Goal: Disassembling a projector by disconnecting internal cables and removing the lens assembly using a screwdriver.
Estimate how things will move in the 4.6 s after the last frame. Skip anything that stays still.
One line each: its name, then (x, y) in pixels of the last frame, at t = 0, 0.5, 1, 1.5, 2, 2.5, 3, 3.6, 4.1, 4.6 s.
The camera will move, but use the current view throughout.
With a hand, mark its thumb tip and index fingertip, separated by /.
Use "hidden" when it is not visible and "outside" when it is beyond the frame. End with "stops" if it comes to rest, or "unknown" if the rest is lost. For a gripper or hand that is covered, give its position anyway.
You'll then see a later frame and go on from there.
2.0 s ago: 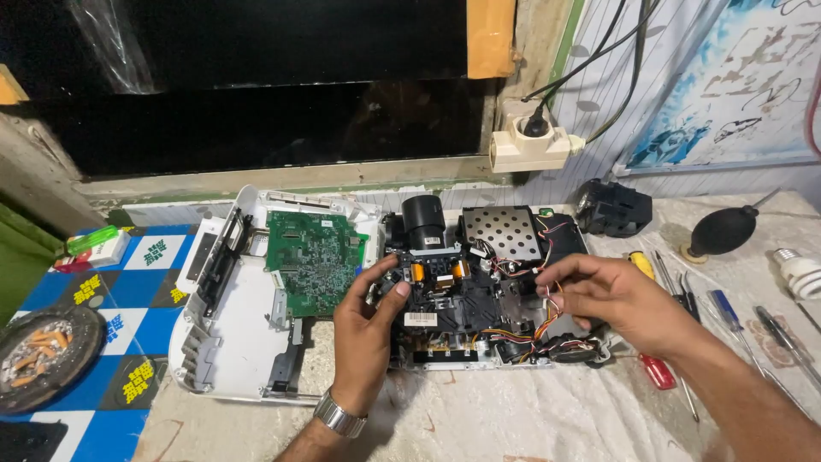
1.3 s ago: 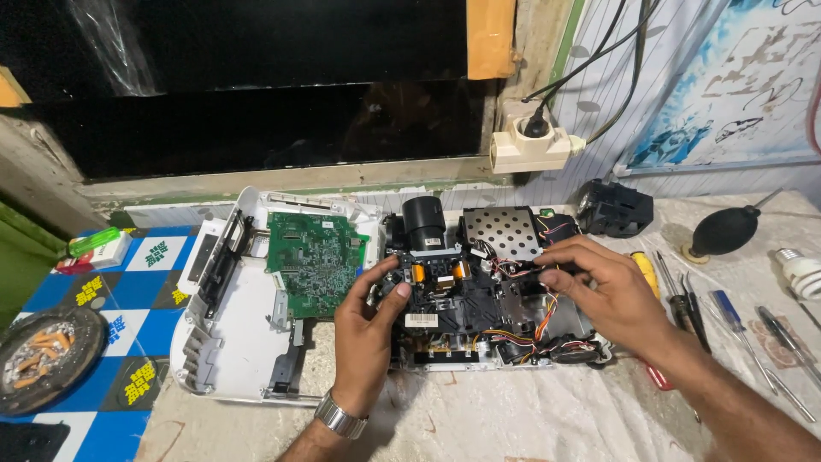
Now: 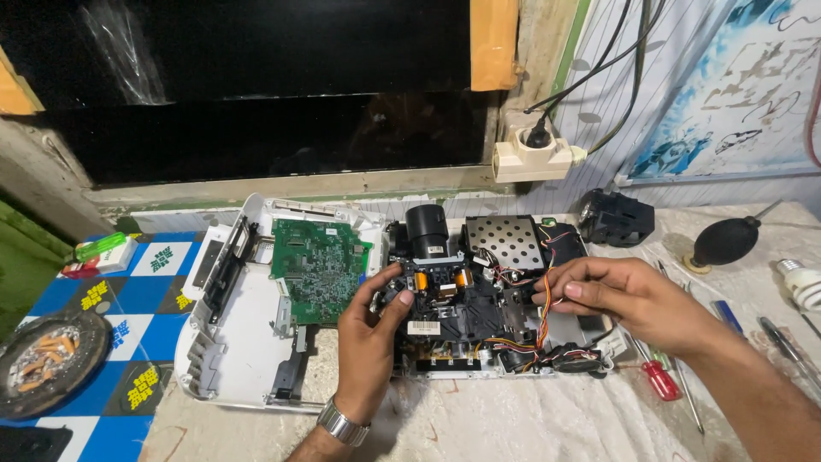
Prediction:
orange, red and yellow wire bundle: (543, 321) (547, 322) (534, 345) (535, 346) (537, 347) (537, 346) (534, 345) (524, 347) (511, 348) (514, 346)
right hand: (569, 291)/(547, 293) (551, 300)/(528, 291) (560, 343)/(542, 317) (570, 337)/(538, 308) (567, 369)/(573, 356) (558, 338)/(561, 312) (560, 339)/(541, 332) (527, 368)/(529, 346) (522, 367)/(522, 353) (527, 367)/(527, 352)

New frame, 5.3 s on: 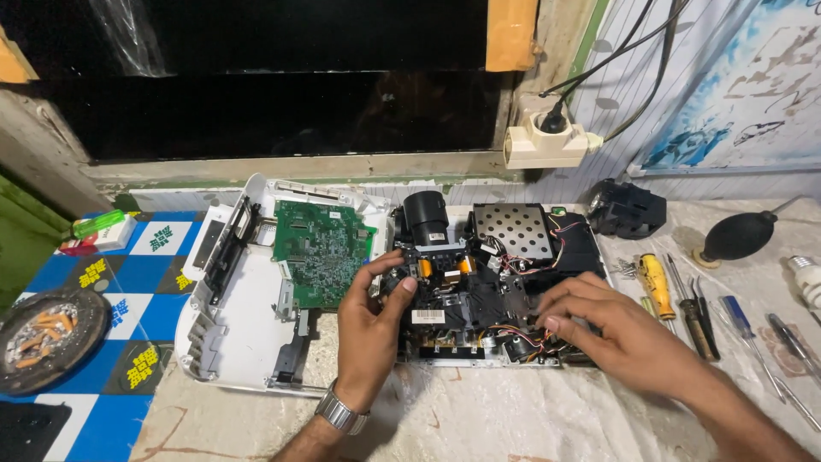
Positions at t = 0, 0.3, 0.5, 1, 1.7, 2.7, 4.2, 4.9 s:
orange, red and yellow wire bundle: (529, 338) (530, 336) (529, 334) (533, 337) (557, 335) (554, 333) (542, 322) (546, 334)
left hand: (411, 281)/(402, 260) (410, 281)/(401, 257) (411, 277)/(401, 258) (409, 283)/(400, 262) (538, 346)/(532, 339) (512, 364)/(522, 341) (523, 353)/(531, 343) (513, 346)/(524, 339)
right hand: (549, 329)/(534, 330) (562, 335)/(548, 325) (559, 338)/(546, 329) (560, 338)/(558, 335) (560, 326)/(549, 306) (562, 320)/(553, 320) (564, 330)/(553, 334) (573, 323)/(544, 316)

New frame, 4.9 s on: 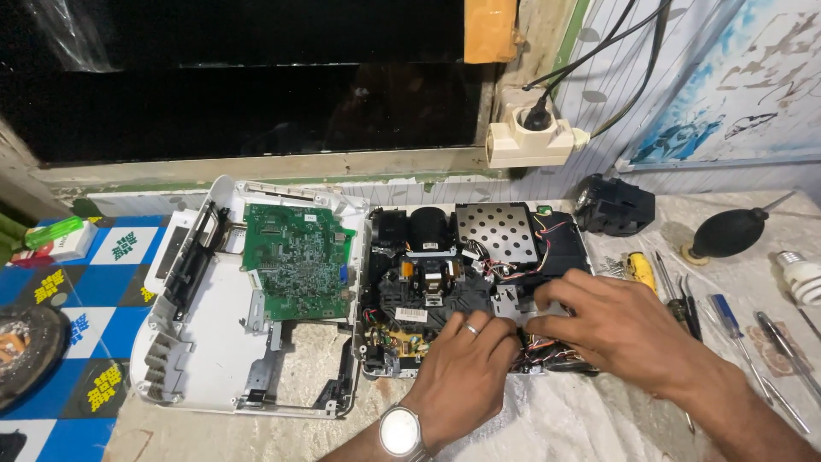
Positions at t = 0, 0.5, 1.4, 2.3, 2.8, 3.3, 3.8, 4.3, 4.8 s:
left hand: (496, 358)/(508, 351) (493, 353)/(509, 352) (492, 362)/(509, 348) (515, 354)/(509, 347) (500, 353)/(509, 357) (499, 361)/(507, 351) (515, 351)/(513, 348) (497, 355)/(507, 352) (515, 351)/(518, 340)
right hand: (558, 331)/(528, 325) (548, 336)/(530, 322) (536, 336)/(532, 331) (553, 343)/(549, 341) (536, 337)/(540, 339) (539, 344)/(555, 349) (529, 341)/(537, 336) (530, 342)/(533, 326) (549, 351)/(546, 347)

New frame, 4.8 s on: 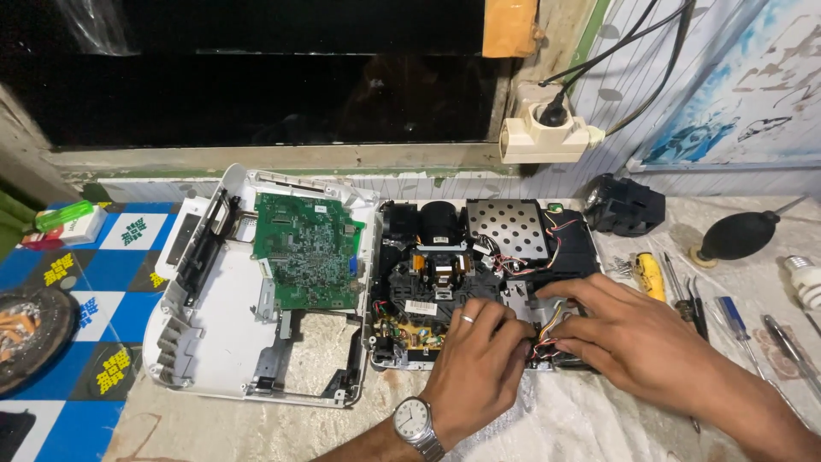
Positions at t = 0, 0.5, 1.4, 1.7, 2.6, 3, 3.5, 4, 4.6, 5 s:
orange, red and yellow wire bundle: (541, 339) (527, 344) (546, 343) (567, 351) (570, 374) (564, 353) (573, 373) (529, 322) (543, 422) (543, 422)
left hand: (526, 345)/(529, 335) (525, 353)/(522, 346) (523, 361)/(522, 349) (545, 366)/(550, 322) (472, 396)/(529, 354) (517, 356)/(519, 345) (508, 352)/(520, 349) (505, 327)/(497, 326) (409, 298)/(405, 272) (430, 332)/(412, 234)
right hand: (559, 346)/(556, 342) (540, 348)/(543, 348) (569, 324)/(547, 320) (577, 332)/(550, 300) (550, 323)/(544, 319) (566, 329)/(546, 327) (558, 343)/(546, 341) (546, 293)/(530, 266) (487, 341)/(487, 274) (475, 339)/(485, 265)

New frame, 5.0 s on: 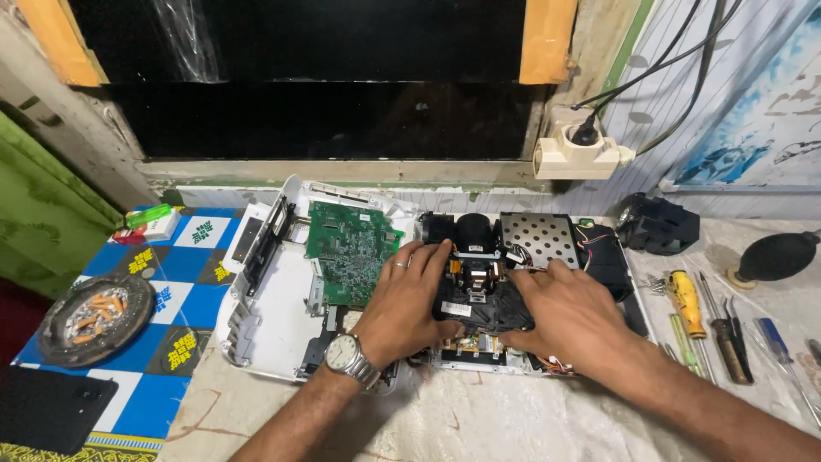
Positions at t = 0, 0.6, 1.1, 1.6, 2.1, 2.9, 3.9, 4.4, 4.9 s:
black projector lens assembly: (480, 284) (483, 280) (482, 272) (493, 270) (486, 269) (513, 289) (492, 268) (489, 276) (496, 279)
left hand: (463, 333)/(448, 241) (460, 330)/(449, 243) (463, 325)/(454, 226) (487, 321)/(486, 199) (468, 333)/(487, 205) (482, 344)/(470, 268) (453, 323)/(432, 241) (448, 313)/(432, 255) (450, 317)/(439, 261)
right hand: (504, 343)/(516, 274) (501, 331)/(522, 267) (517, 330)/(531, 259) (533, 329)/(547, 250) (550, 333)/(533, 262) (589, 328)/(574, 284) (558, 321)/(559, 271) (552, 324)/(553, 274) (553, 319)/(550, 270)

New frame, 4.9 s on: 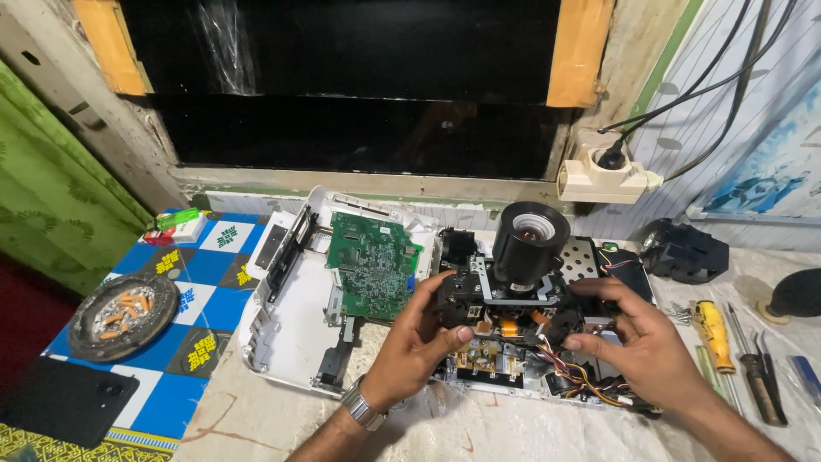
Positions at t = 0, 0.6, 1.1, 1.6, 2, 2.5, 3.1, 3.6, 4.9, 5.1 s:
black projector lens assembly: (516, 298) (522, 290) (509, 288) (503, 290) (455, 242) (416, 222) (342, 195) (329, 243) (373, 262) (374, 263)
left hand: (469, 334)/(459, 277) (480, 350)/(472, 285) (465, 325)/(450, 263) (461, 324)/(447, 271) (419, 290)/(410, 261) (385, 271)/(379, 247) (307, 241)/(285, 219) (334, 284)/(297, 265) (408, 305)/(366, 290) (405, 307)/(338, 303)
right hand: (573, 342)/(570, 291) (577, 332)/(573, 281) (574, 344)/(579, 284) (584, 346)/(602, 280) (646, 283)/(618, 256) (635, 281)/(602, 266) (618, 289)/(593, 275) (604, 304)/(583, 286) (532, 303)/(512, 283) (539, 302)/(517, 283)

